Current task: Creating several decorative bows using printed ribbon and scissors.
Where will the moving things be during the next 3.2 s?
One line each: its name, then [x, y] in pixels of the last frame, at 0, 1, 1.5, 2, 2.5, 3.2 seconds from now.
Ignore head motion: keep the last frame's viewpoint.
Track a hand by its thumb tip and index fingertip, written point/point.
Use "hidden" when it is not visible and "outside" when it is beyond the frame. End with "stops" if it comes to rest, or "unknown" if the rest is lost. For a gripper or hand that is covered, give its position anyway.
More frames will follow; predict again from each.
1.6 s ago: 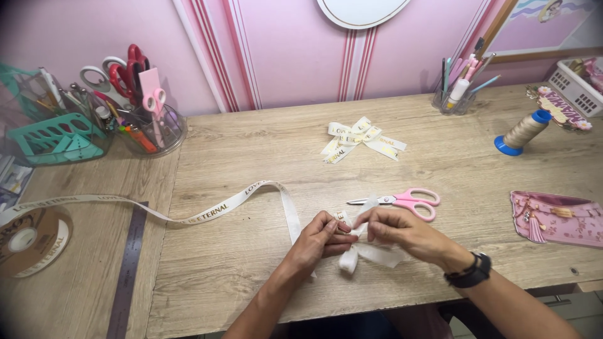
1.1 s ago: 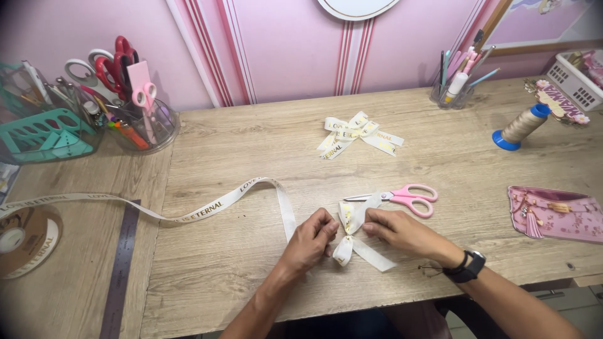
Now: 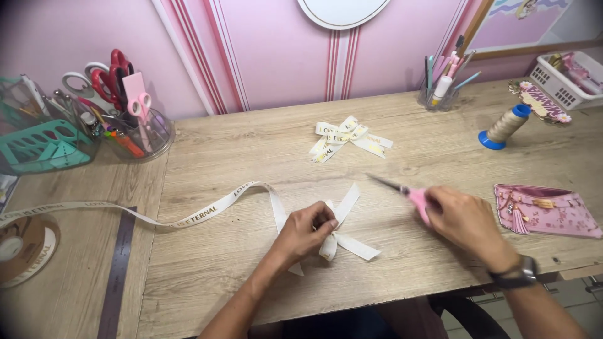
pink-handled scissors: [412, 194] [377, 227] [381, 229] [378, 226] [441, 221] [455, 227]
left hand: [335, 223]/[333, 225] [336, 223]/[335, 222] [333, 224]/[333, 223] [337, 223]/[336, 223] [303, 216]/[301, 220] [250, 233]/[250, 233]
right hand: [425, 209]/[431, 207] [399, 236]/[399, 225] [405, 238]/[403, 227] [404, 234]/[402, 225] [462, 227]/[456, 216] [460, 230]/[475, 226]

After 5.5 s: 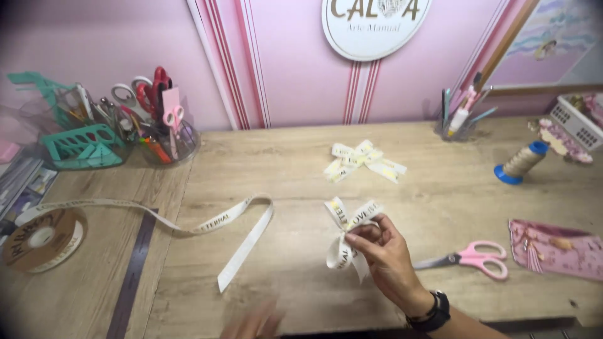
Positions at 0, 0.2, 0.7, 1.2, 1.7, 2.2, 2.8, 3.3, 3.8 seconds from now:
white printed ribbon bow: [347, 234] [345, 229] [355, 227] [367, 201] [366, 162] [369, 168] [369, 176] [365, 169] [363, 152]
left hand: [302, 294]/[284, 267] [346, 248]/[338, 230] [355, 228]/[352, 226] [359, 203]/[365, 196] [355, 154]/[346, 143] [364, 170]/[358, 159] [375, 177]/[369, 175] [362, 170]/[362, 165] [362, 138]/[365, 134]
right hand: [349, 237]/[358, 221] [349, 239]/[359, 218] [356, 238]/[352, 229] [374, 212]/[374, 183] [376, 169]/[384, 147] [364, 177]/[370, 153] [368, 184]/[370, 175] [378, 196]/[382, 172] [380, 173]/[388, 165]

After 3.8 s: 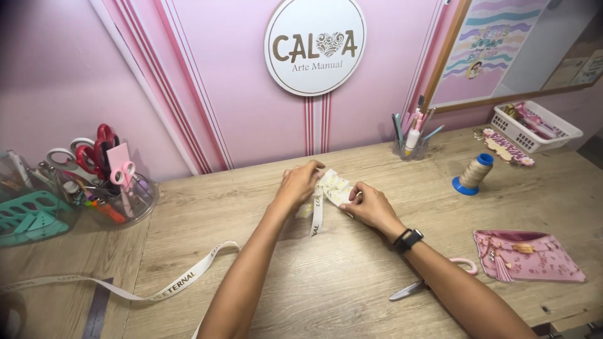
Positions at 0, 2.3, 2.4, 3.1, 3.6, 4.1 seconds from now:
pink-handled scissors: [424, 284] [424, 284] [424, 284] [438, 291] [436, 282] [395, 290]
white printed ribbon bow: [325, 189] [344, 214] stops
left hand: [321, 177]/[324, 171] outside/[357, 328] outside/[350, 332] outside/[284, 329] outside/[337, 338] outside

